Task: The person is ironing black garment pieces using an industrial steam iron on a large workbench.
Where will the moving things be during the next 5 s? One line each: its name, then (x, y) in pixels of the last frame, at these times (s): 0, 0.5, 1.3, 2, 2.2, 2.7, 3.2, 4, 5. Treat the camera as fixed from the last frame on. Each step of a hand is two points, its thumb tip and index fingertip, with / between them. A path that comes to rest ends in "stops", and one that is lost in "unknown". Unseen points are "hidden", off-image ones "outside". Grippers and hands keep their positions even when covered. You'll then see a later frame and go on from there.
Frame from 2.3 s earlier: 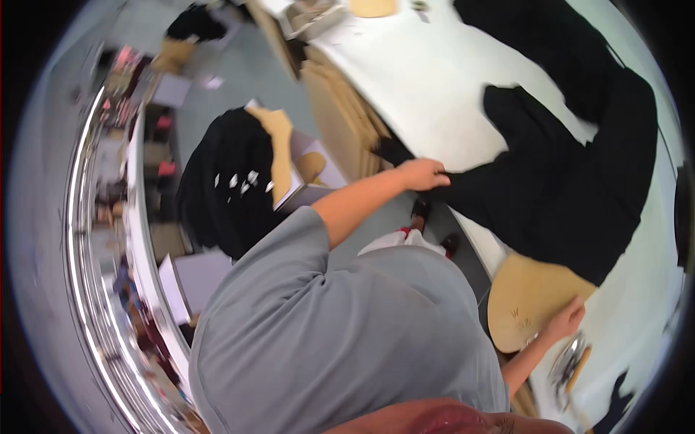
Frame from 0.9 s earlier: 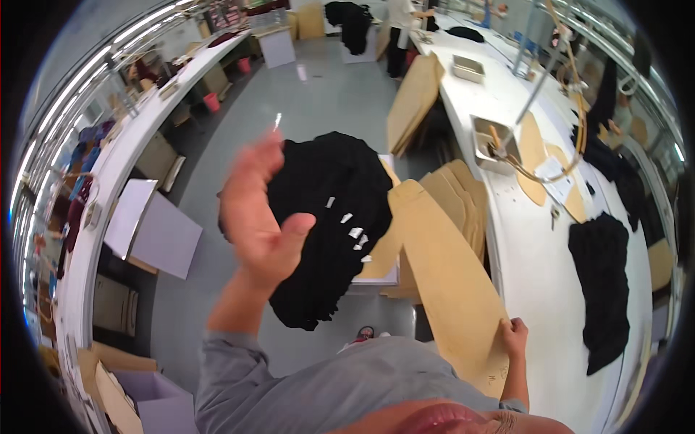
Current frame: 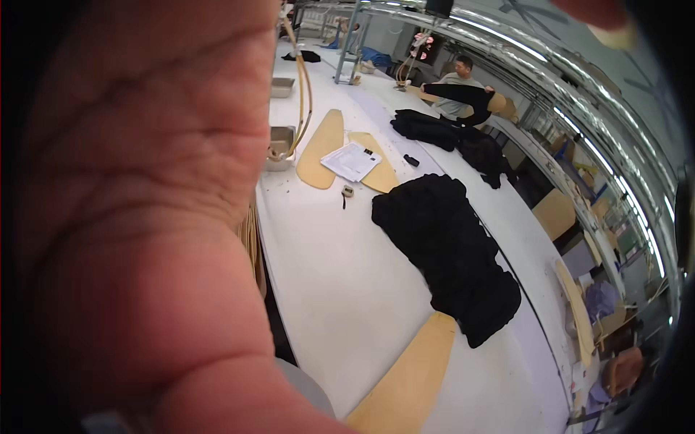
long wooden sleeve board: (407, 380) (393, 409) (364, 418) (380, 428) outside (377, 400) (372, 382) (363, 373) (569, 117)
black long-sleeved top with white tag: hidden hidden (494, 269) (314, 285) (315, 286) (336, 294) (432, 239) (470, 280) (466, 306)
right hand: outside outside outside outside outside outside (424, 388)/(428, 392) (451, 373)/(450, 368) (659, 199)/(641, 180)

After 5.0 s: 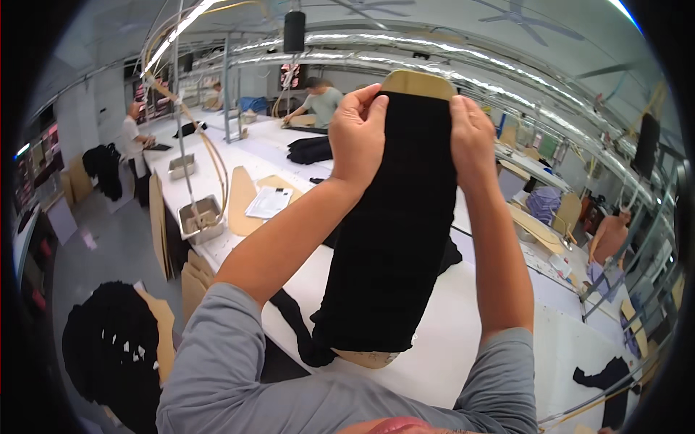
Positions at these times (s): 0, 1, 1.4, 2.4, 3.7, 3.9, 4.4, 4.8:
long wooden sleeve board: (416, 85) (580, 114) (465, 311) (458, 323) (479, 347) stops
black long-sleeved top with white tag: (391, 233) (449, 309) (383, 340) (382, 352) (363, 380) stops
left hand: (379, 102)/(375, 92) (389, 332)/(392, 340) (352, 341)/(347, 338) (332, 359)/(329, 357) (294, 339)/(295, 327) (297, 336)/(294, 324) (290, 335)/(283, 324) (294, 332)/(286, 320)

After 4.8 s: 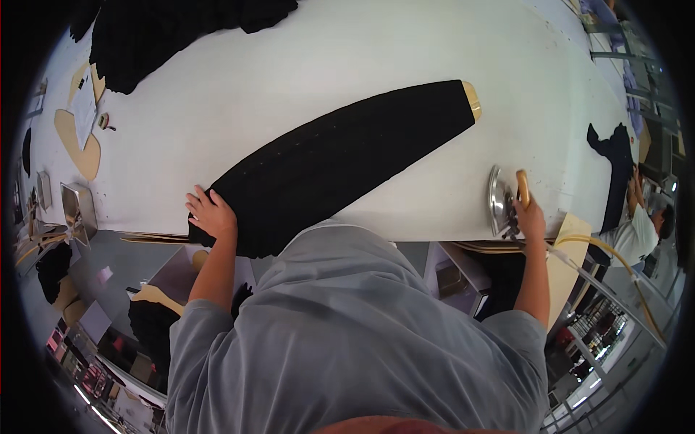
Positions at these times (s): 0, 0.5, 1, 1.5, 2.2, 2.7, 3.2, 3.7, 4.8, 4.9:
long wooden sleeve board: (472, 100) (472, 100) (472, 100) (472, 100) (472, 100) (472, 100) (495, 129) (471, 125) stops
black long-sleeved top with white tag: (326, 168) (326, 168) (326, 168) (326, 168) (326, 168) (326, 168) (285, 163) (296, 155) stops
steam iron with wooden handle: (506, 201) (344, 134) (271, 176) (479, 113) (255, 204) (354, 131) (513, 145) (364, 147) (441, 119) (399, 119)
left hand: (211, 194)/(195, 189) (222, 190)/(198, 187) (242, 251)/(245, 237) (231, 258)/(220, 249) (209, 236)/(227, 236) (198, 238)/(214, 241) (140, 231)/(152, 215) (211, 196)/(198, 181) (207, 181)/(194, 180) (207, 178)/(194, 177)
right hand: (517, 201)/(527, 190) (352, 128)/(375, 128) (281, 172)/(304, 164) (482, 105)/(489, 121) (257, 198)/(273, 192) (357, 119)/(373, 120) (517, 142)/(518, 154) (373, 133)/(389, 138) (448, 105)/(461, 115) (409, 100)/(423, 105)

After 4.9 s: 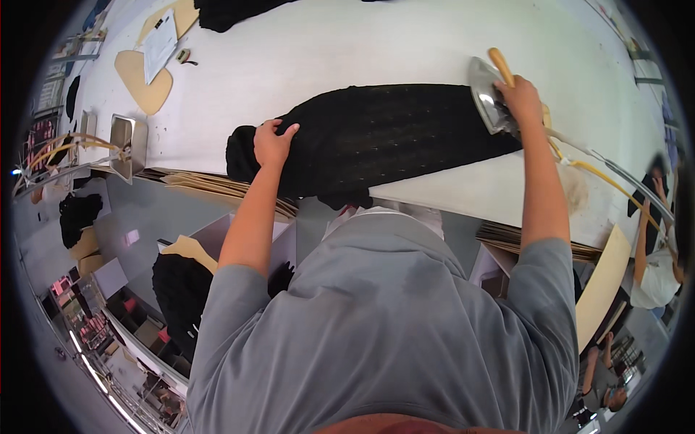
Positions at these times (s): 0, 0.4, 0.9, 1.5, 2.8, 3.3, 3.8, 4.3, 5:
long wooden sleeve board: (545, 117) (545, 117) (545, 117) (545, 117) (545, 117) (545, 117) (456, 78) (452, 78) (274, 101)
black long-sleeved top with white tag: (369, 136) (369, 136) (369, 136) (369, 136) (369, 136) (369, 136) (308, 116) (315, 122) (409, 56)
steam iron with wooden handle: (493, 94) (344, 158) (477, 124) (544, 170) (419, 162) (540, 165) (574, 199) stops
left hand: (289, 125)/(274, 123) (290, 118)/(283, 120) (276, 126)/(265, 120) (520, 141)/(526, 115) (257, 162)/(253, 144) (296, 185)/(297, 157) (241, 122)/(245, 107) (228, 136)/(235, 118) (222, 142)/(244, 124)
right hand: (499, 83)/(508, 91) (342, 162)/(347, 158) (494, 127)/(504, 132) (565, 178)/(572, 167) (425, 172)/(438, 162) (557, 176)/(564, 175) (383, 89)/(389, 80) (388, 90)/(396, 83) (431, 108)/(420, 84)

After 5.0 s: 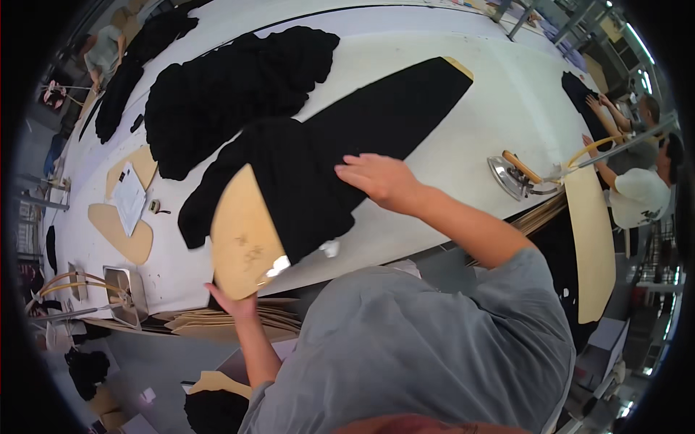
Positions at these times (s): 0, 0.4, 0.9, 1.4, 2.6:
long wooden sleeve board: (248, 233) (297, 247) (136, 236) (482, 125) (383, 196)
black long-sleeved top with white tag: (326, 157) (318, 177) (318, 177) (281, 177) (294, 81)
left hand: (219, 279)/(230, 260) (275, 284)/(283, 281) (56, 346)/(52, 295) (314, 192)/(299, 189) (237, 127)/(240, 118)
right hand: (355, 187)/(339, 175) (343, 212)/(339, 190) (227, 221)/(206, 171) (600, 125)/(592, 107) (373, 97)/(377, 92)

